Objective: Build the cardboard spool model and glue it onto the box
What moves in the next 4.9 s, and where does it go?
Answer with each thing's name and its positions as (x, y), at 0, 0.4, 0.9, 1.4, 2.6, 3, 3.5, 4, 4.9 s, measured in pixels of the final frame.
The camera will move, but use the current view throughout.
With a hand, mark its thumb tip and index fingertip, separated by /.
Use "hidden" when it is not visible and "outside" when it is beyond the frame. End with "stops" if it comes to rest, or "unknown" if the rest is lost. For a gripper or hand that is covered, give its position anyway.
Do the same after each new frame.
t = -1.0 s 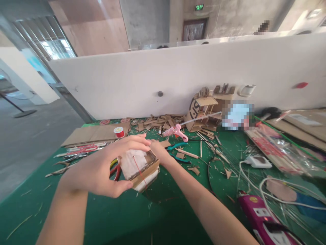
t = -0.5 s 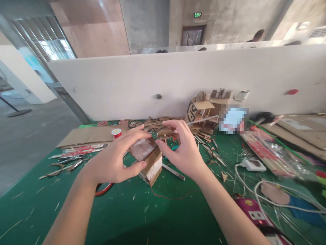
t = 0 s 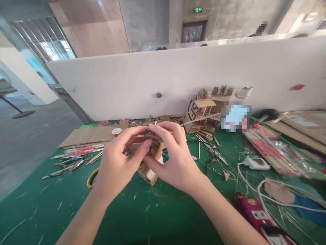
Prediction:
round cardboard spool: (152, 138) (151, 138) (150, 137) (156, 132) (156, 136) (148, 139) (143, 141) (136, 142) (138, 140)
small cardboard bracket with stick: hidden (161, 136) (160, 138) (165, 132) (166, 135) (159, 137) (154, 140) (148, 143) (149, 143)
thin red string: (157, 195) (157, 195) (157, 195) (156, 189) (170, 184) (168, 183) (167, 184) (162, 191) (158, 191)
left hand: (151, 142)/(150, 129) (145, 139)/(143, 133) (135, 142)/(136, 140) (141, 160)/(145, 162) (139, 137)/(142, 138) (139, 131)/(139, 133) (140, 128)/(140, 129) (136, 131)/(138, 134) (133, 148)/(134, 140)
right hand: (152, 152)/(149, 128) (162, 139)/(153, 129) (154, 145)/(155, 133) (159, 136)/(161, 128) (160, 138)/(162, 130) (153, 141)/(153, 134) (147, 146)/(146, 135) (140, 150)/(140, 136) (140, 149)/(144, 137)

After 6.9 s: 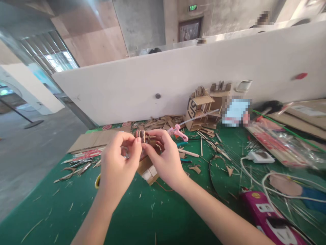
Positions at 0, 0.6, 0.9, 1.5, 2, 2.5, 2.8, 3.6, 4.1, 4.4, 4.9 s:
round cardboard spool: (142, 137) (150, 133) (143, 133) (137, 137) (132, 146) (137, 140) (132, 142) (132, 144) (134, 145) (132, 149) (132, 147)
small cardboard bracket with stick: (152, 141) (160, 139) (153, 138) (147, 141) (146, 142) (145, 143) (144, 144) (143, 145) stops
thin red string: (162, 187) (156, 189) (147, 190) (140, 192) (136, 186) (139, 190) (138, 191) (133, 183) stops
left hand: (139, 141)/(137, 144) (147, 137)/(145, 140) (142, 140)/(134, 137) (132, 142)/(133, 142) (125, 140)/(127, 140) (132, 153)/(132, 157) (123, 145)/(123, 144) (131, 148)/(134, 137) (136, 163)/(130, 131) (135, 165)/(130, 133) (128, 155)/(129, 143)
right hand: (144, 146)/(147, 136) (152, 141)/(155, 133) (147, 141)/(149, 133) (140, 145)/(143, 137) (136, 152)/(134, 143) (140, 148)/(139, 140) (140, 149)/(139, 141) (139, 152)/(136, 141) (138, 152)/(136, 140) (137, 155)/(134, 143) (136, 156)/(135, 144)

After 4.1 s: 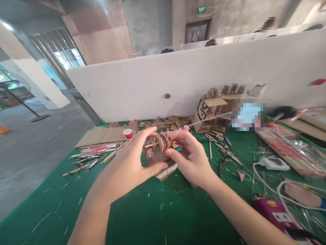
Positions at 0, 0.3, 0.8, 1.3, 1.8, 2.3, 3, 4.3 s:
left hand: (164, 161)/(156, 129) (162, 163)/(155, 130) (157, 153)/(155, 141) (159, 148)/(157, 137) (158, 146)/(160, 137) (159, 146)/(163, 136) (159, 149)/(161, 135) (161, 154)/(161, 132)
right hand: (166, 150)/(166, 138) (166, 153)/(164, 141) (164, 154)/(164, 142) (176, 144)/(166, 138) (175, 140)/(168, 140) (177, 139)/(167, 140) (171, 141)/(159, 139) (174, 145)/(166, 140)

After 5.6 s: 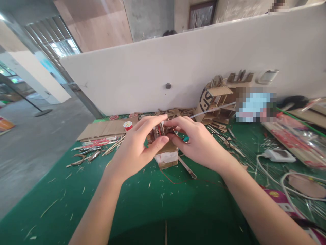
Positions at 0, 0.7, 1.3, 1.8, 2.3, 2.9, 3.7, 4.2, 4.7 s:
round cardboard spool: (159, 130) (158, 130) (157, 131) (151, 130) (151, 133) (146, 135) (141, 149) (141, 153) hidden
left hand: (167, 138)/(169, 118) (164, 135)/(169, 118) (160, 138)/(161, 117) (154, 137)/(158, 124) (156, 141)/(159, 125) (145, 141)/(147, 126) (144, 149)/(145, 146) (142, 147)/(144, 142) (170, 133)/(174, 129)
right hand: (172, 134)/(164, 128) (172, 138)/(164, 127) (168, 136)/(161, 126) (167, 133)/(163, 129) (170, 131)/(166, 127) (170, 131)/(167, 127) (172, 131)/(169, 127) (171, 137)/(168, 132) (172, 141)/(166, 130)

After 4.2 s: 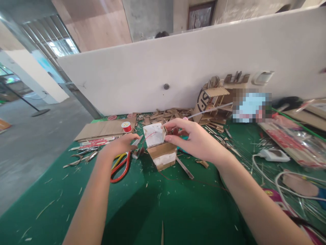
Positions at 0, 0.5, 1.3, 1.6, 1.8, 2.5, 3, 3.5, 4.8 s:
small cardboard bracket with stick: (165, 131) (167, 133) (155, 112) (154, 114) (155, 112) (147, 109) stops
pink hot glue gun: (184, 120) (184, 120) (181, 122) (181, 121) (191, 110) (191, 128) stops
left hand: (139, 147)/(140, 142) (165, 133)/(168, 129) (155, 113)/(156, 108) (152, 113)/(154, 108) (151, 114)/(150, 109) (146, 116)/(143, 112) (145, 117)/(144, 113) stops
right hand: (165, 137)/(163, 132) (166, 141)/(160, 130) (184, 124)/(189, 124) (183, 123)/(186, 123) (187, 114)/(188, 115) (178, 133)/(187, 140) (176, 135)/(187, 145) (178, 132)/(191, 142) (177, 135)/(191, 144)

